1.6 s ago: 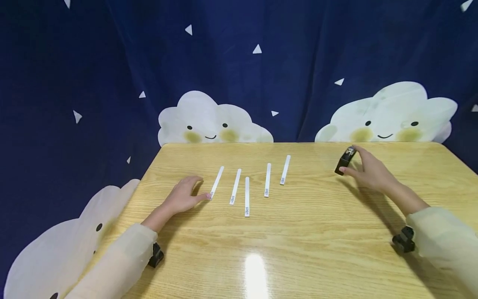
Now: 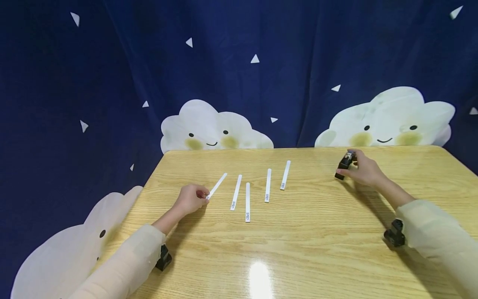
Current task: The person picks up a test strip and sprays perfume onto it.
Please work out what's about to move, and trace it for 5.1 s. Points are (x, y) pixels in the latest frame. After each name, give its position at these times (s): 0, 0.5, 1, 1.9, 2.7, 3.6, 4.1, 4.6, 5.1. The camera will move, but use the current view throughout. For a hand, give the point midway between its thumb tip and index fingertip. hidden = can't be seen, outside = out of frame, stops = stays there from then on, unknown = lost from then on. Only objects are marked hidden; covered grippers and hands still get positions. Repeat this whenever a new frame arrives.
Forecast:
black perfume bottle: (344, 165) (344, 165) (339, 169) (321, 175) (307, 178) (296, 177) (299, 177) (302, 177) (308, 178)
white paper test strip: (216, 187) (216, 187) (216, 186) (221, 184) (233, 179) (251, 175) (253, 176) (252, 176) (242, 176)
left hand: (210, 198) (209, 198) (210, 199) (216, 194) (228, 190) (242, 190) (244, 190) (244, 190) (236, 189)
right hand: (345, 159) (346, 163) (339, 164) (320, 167) (300, 173) (287, 172) (289, 172) (293, 172) (301, 172)

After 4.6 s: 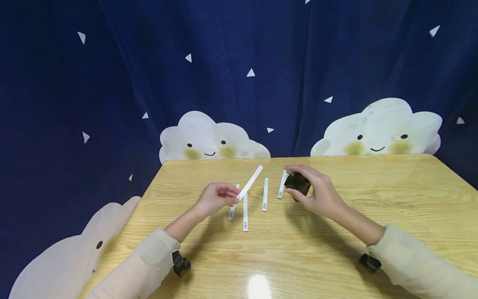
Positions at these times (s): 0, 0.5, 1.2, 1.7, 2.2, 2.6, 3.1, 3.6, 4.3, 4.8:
black perfume bottle: (297, 184) (303, 185) (317, 180) (327, 179) (333, 181) (334, 182) (333, 182) (336, 183) stops
white paper test strip: (249, 184) (241, 183) (223, 187) (216, 191) (214, 192) (216, 189) stops
white paper test strip: (232, 209) (232, 209) (232, 209) (232, 209) (232, 209) (232, 209) (235, 199) (232, 198) stops
left hand: (241, 198) (233, 197) (218, 198) (210, 201) (210, 199) (224, 205) (236, 209) (231, 209) (222, 210) (222, 207)
right hand: (288, 179) (297, 179) (312, 173) (322, 172) (327, 175) (329, 177) (328, 177) (331, 178) stops

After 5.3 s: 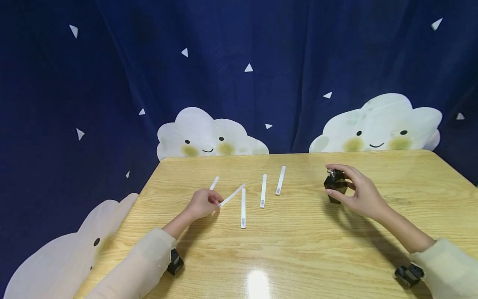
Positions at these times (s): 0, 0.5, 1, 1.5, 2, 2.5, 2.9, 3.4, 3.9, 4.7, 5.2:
black perfume bottle: (335, 185) (334, 187) (329, 187) (318, 183) (308, 183) (301, 182) (296, 179) (294, 179) (296, 182) (309, 183) (310, 185)
white paper test strip: (232, 196) (230, 196) (224, 194) (230, 191) (236, 188) (244, 183) (247, 181) (248, 180) (247, 181) (231, 187) (229, 182)
left hand: (222, 206) (223, 206) (220, 203) (225, 202) (232, 198) (239, 194) (242, 192) (243, 192) (242, 192) (229, 196) (228, 191)
right hand: (329, 179) (327, 181) (322, 181) (311, 178) (300, 177) (293, 177) (288, 174) (285, 175) (289, 178) (303, 177) (304, 178)

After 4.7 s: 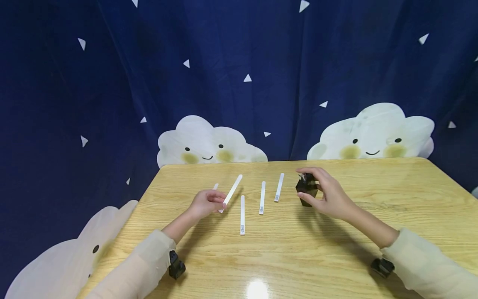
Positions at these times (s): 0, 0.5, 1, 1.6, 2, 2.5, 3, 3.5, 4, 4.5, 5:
black perfume bottle: (307, 189) (308, 190) (310, 190) (315, 192) (317, 193) (317, 193) (316, 194) (317, 195) stops
left hand: (228, 202) (227, 197) (227, 196) (228, 199) (236, 206) (246, 217) (249, 220) (237, 220) (233, 222) stops
right hand: (301, 183) (302, 184) (304, 184) (308, 186) (310, 187) (310, 188) (310, 189) (310, 190) stops

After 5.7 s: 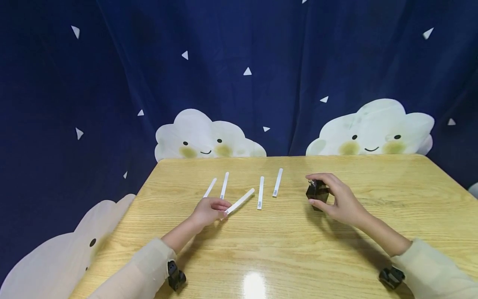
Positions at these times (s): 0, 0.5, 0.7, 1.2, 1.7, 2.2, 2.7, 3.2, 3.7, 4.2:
black perfume bottle: (317, 194) (311, 192) (308, 192) (303, 190) (295, 191) (297, 191) (301, 191) (304, 191) (306, 191) (309, 191)
white paper test strip: (239, 202) (238, 191) (237, 186) (247, 190) (247, 192) (247, 192) (244, 192) (239, 196) (237, 204) (234, 203)
left hand: (230, 210) (233, 202) (236, 199) (245, 201) (245, 202) (245, 203) (242, 203) (239, 205) (237, 210) (233, 210)
right hand: (311, 189) (305, 188) (301, 187) (295, 184) (287, 186) (288, 187) (293, 185) (297, 185) (298, 185) (303, 185)

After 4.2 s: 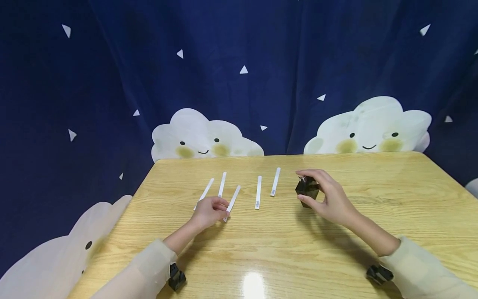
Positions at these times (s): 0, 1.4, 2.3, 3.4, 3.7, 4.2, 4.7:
black perfume bottle: (307, 190) (311, 194) (310, 195) (311, 194) (307, 194) (302, 189) (296, 189)
white paper test strip: (232, 203) (226, 220) (226, 220) (226, 220) (226, 220) (226, 220) hidden
white paper test strip: (258, 192) (258, 192) (261, 193) (255, 183) (252, 183) (253, 185) (258, 187)
left hand: (231, 211) (260, 204) (257, 204) (254, 199) (252, 198) (253, 199) (255, 201)
right hand: (300, 185) (304, 187) (303, 189) (303, 188) (300, 188) (293, 184) (287, 184)

